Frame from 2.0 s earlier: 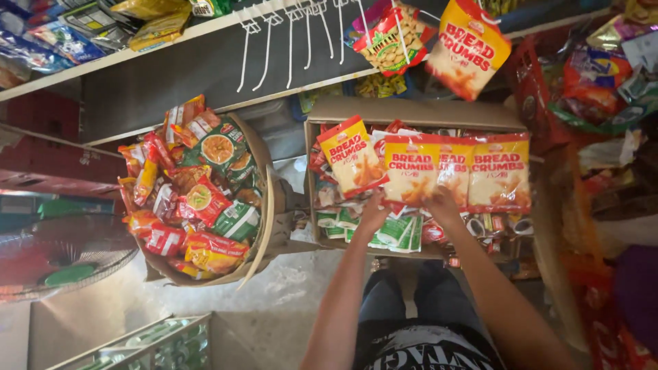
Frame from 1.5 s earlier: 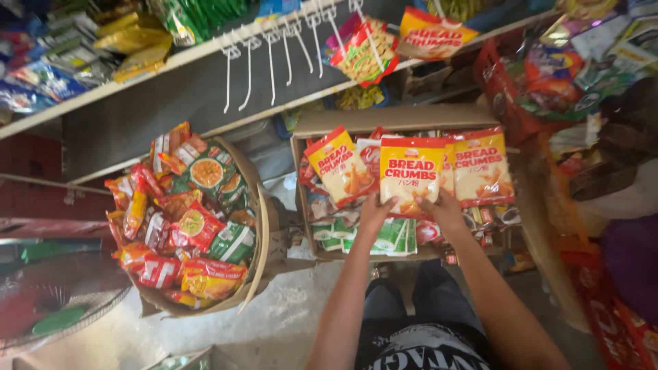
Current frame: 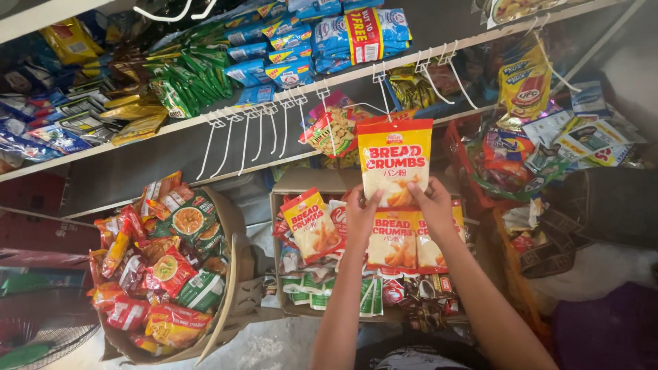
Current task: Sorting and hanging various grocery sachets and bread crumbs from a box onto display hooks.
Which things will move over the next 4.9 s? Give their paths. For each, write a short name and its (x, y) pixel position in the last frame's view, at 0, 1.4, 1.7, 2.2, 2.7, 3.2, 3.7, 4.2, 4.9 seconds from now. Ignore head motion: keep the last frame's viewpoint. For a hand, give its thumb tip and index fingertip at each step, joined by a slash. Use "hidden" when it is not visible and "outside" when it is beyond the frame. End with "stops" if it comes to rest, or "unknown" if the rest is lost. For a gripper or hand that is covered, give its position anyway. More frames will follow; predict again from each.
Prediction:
yellow bread crumbs packet: (395, 162) (373, 149) stops
yellow bread crumbs packet: (311, 224) (315, 234) (320, 243) (359, 247) (391, 194) (396, 182) (395, 172) (392, 152) (388, 124)
left hand: (381, 192)/(373, 185) (312, 273)/(295, 258) (309, 264)/(309, 262) (334, 272)/(328, 259) (361, 236)/(352, 213) (376, 222)/(364, 199) (379, 208)/(366, 185) (379, 184)/(366, 160) (371, 279)/(367, 263)
right hand: (411, 185)/(411, 182) (333, 267)/(327, 255) (334, 265)/(340, 266) (355, 270)/(357, 259) (398, 225)/(397, 216) (410, 207)/(407, 200) (412, 191)/(407, 186) (410, 165)/(406, 166) (401, 268)/(401, 269)

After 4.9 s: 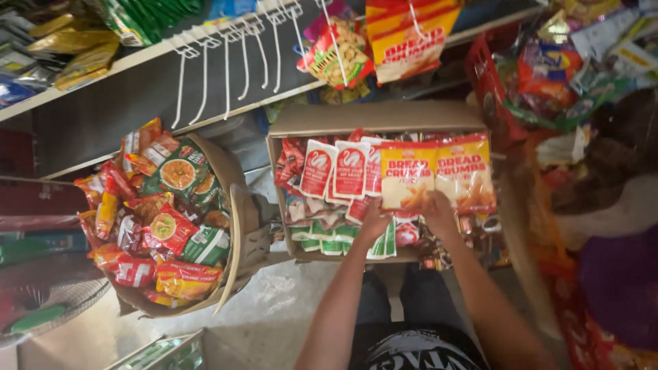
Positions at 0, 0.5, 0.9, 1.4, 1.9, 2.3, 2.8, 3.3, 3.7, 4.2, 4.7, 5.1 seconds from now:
yellow bread crumbs packet: (408, 177) (399, 192) (403, 169) (439, 106) (456, 72) (458, 39) (436, 2) stops
yellow bread crumbs packet: (465, 173) (465, 173) (465, 173) (465, 173) (465, 173) (465, 173) (465, 173) (468, 171) (449, 173) (422, 106) (426, 73) (433, 60)
left hand: (393, 213)/(387, 196) (382, 213)/(382, 206) (379, 199)/(376, 183) (412, 149)/(405, 135) (426, 121)/(418, 109) (429, 92)/(421, 87) (434, 163)/(430, 151) (465, 188)/(452, 173) (439, 195)/(431, 181) (404, 147)/(397, 130) (413, 105)/(404, 92) (425, 87)/(415, 76)
right hand: (425, 198)/(424, 200) (414, 214)/(419, 205) (421, 191)/(423, 171) (463, 127)/(456, 119) (476, 92)/(468, 88) (475, 60)/(467, 61) (501, 142)/(492, 138) (494, 182)/(493, 178) (468, 191)/(470, 185) (458, 137)/(447, 128) (469, 90)/(455, 92) (477, 72)/(463, 79)

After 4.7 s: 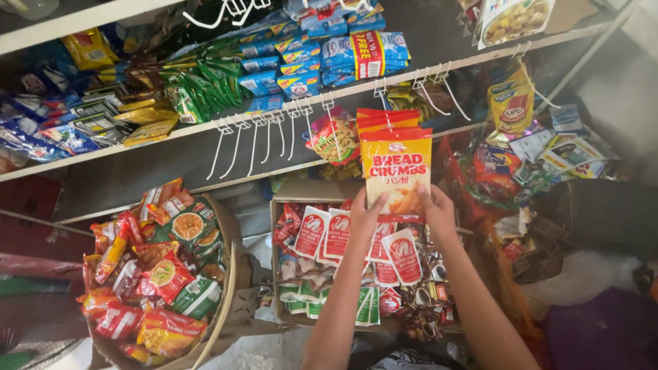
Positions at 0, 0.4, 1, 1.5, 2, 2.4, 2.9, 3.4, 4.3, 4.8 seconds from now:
yellow bread crumbs packet: (397, 174) (403, 165) (406, 147) (409, 135) (406, 106) (386, 133) stops
red and white soy sauce sachet: (338, 234) (338, 234) (338, 234) (338, 234) (338, 234) (338, 234) (338, 234) (352, 227) (353, 242) (357, 243)
left hand: (386, 193)/(381, 184) (394, 183)/(389, 175) (393, 153)/(375, 141) (398, 127)/(396, 113) (404, 139)/(399, 119) (369, 220)/(370, 205) (347, 250)/(335, 234) (348, 248)/(341, 243) (351, 250)/(350, 247) (352, 271)/(343, 262)
right hand: (421, 187)/(413, 187) (428, 176)/(421, 180) (427, 148)/(435, 138) (425, 138)/(417, 113) (421, 138)/(416, 113) (386, 216)/(380, 205) (364, 260)/(361, 244) (343, 259)/(342, 253) (377, 253)/(372, 253) (357, 237)/(356, 235)

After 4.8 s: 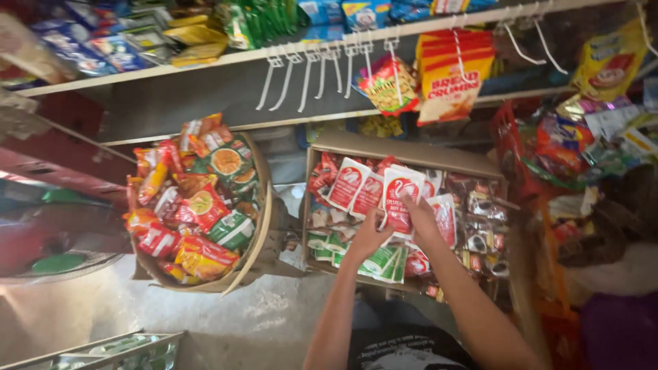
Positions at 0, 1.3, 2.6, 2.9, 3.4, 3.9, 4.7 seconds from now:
red and white soy sauce sachet: (402, 200) (339, 129) (356, 117) (363, 110) (343, 95) stops
red and white soy sauce sachet: (402, 184) (402, 184) (402, 184) (402, 184) (402, 184) (402, 184) (393, 208)
left hand: (394, 227)/(385, 217) (346, 159)/(328, 120) (361, 142)/(347, 102) (360, 139)/(353, 104) (375, 193)/(380, 185) (380, 222)/(375, 203) (387, 224)/(385, 206)
right hand: (405, 193)/(402, 192) (357, 113)/(361, 115) (367, 84)/(375, 101) (374, 94)/(374, 83) (390, 192)/(385, 184) (394, 236)/(396, 214) (420, 217)/(411, 217)

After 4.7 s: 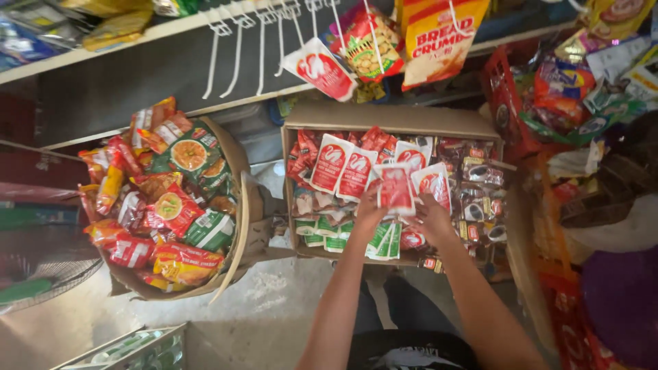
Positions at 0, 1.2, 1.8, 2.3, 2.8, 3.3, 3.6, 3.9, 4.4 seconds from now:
red and white soy sauce sachet: (396, 189) (303, 131) (306, 118) (320, 91) (306, 69) stops
red and white soy sauce sachet: (384, 203) (384, 203) (384, 203) (384, 203) (384, 203) (384, 203) (377, 195) (379, 206) (356, 207)
left hand: (390, 207)/(386, 188) (330, 160)/(308, 122) (332, 148)/(311, 110) (342, 116)/(320, 79) (353, 154)/(345, 127) (379, 214)/(357, 192) (384, 212)/(362, 198) (382, 217)/(379, 213) (361, 230)/(350, 205)
right hand: (426, 195)/(416, 195) (318, 95)/(321, 99) (323, 82)/(321, 92) (334, 57)/(336, 62) (364, 130)/(360, 128) (398, 220)/(390, 218) (403, 222)/(400, 217) (397, 221)/(396, 219) (368, 183)/(362, 184)

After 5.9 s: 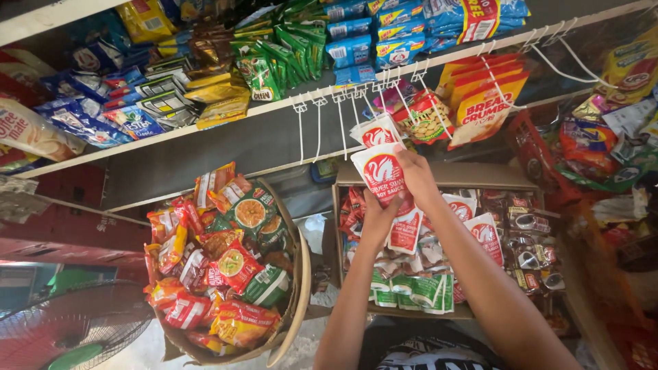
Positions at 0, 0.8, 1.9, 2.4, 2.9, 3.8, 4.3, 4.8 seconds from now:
red and white soy sauce sachet: (383, 177) (385, 174) (374, 136) stops
red and white soy sauce sachet: (484, 239) (484, 239) (484, 239) (484, 239) (475, 214) (460, 206) (401, 203) (386, 188)
left hand: (402, 193)/(386, 188) (403, 191)/(383, 175) (408, 195)/(404, 185) (442, 245)/(440, 240) (470, 250)/(458, 243) (429, 225)/(419, 223) (389, 202)/(364, 191) (383, 191)/(360, 183)
right hand: (399, 149)/(390, 157) (403, 147)/(399, 165) (415, 183)/(409, 184) (470, 247)/(463, 239) (468, 267)/(465, 249) (443, 228)/(439, 215) (408, 201)/(404, 197) (402, 184)/(395, 182)

